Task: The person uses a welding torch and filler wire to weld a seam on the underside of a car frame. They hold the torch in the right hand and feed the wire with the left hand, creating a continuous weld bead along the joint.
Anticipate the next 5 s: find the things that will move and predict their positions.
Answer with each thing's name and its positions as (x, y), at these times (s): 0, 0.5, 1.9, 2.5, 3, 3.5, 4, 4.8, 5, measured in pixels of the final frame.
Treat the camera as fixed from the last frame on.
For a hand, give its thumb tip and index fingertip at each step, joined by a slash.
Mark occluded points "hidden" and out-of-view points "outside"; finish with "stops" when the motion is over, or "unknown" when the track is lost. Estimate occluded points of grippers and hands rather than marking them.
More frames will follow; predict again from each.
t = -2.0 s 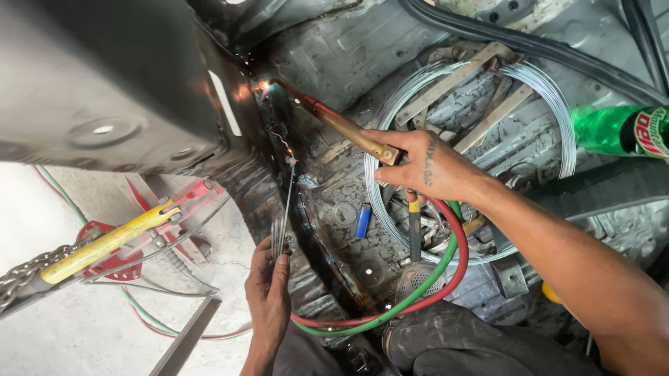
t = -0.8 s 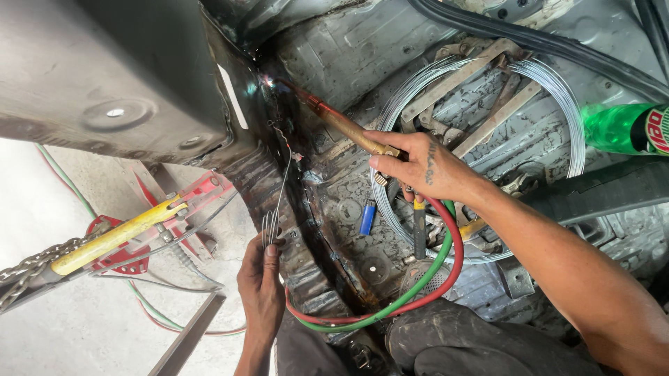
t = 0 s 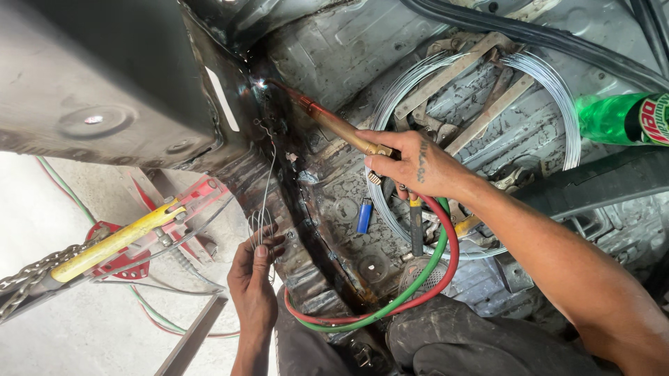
bent looped filler wire: (261, 211) (248, 204) (242, 190) (282, 217) (306, 215) (301, 213) (306, 216) (301, 217) (300, 215)
left hand: (260, 247)/(269, 231) (246, 244)/(258, 240) (247, 231)/(256, 222) (297, 259)/(298, 241) (317, 249)/(315, 231) (312, 244)/(314, 231) (317, 245)/(318, 229) (310, 241)/(314, 228) (310, 240)/(313, 226)
right hand: (368, 164)/(356, 133) (368, 162)/(357, 128) (366, 165)/(354, 129) (371, 176)/(357, 131) (373, 178)/(360, 134) (366, 175)/(357, 131) (364, 167)/(355, 132) stops

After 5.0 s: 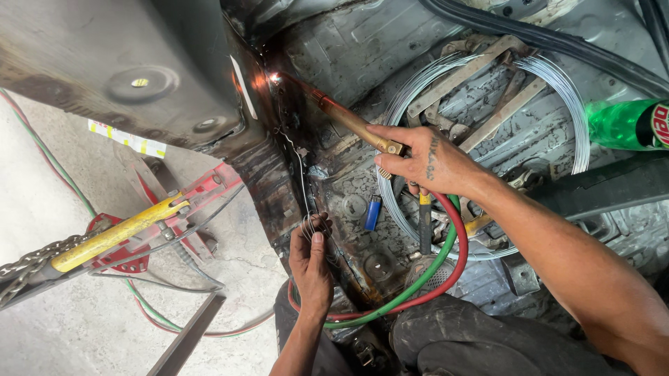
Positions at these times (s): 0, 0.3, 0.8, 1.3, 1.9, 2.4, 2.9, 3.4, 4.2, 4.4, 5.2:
bent looped filler wire: (307, 209) (305, 207) (308, 206) (304, 206) (306, 204) (283, 182) (275, 172) (279, 172) (279, 170) stops
left hand: (317, 234)/(319, 221) (311, 232)/(316, 219) (314, 231)/(319, 221) (311, 231)/(316, 221) (313, 229)/(318, 217) (288, 210)/(297, 201) (279, 193)/(292, 191) (282, 193)/(294, 188) stops

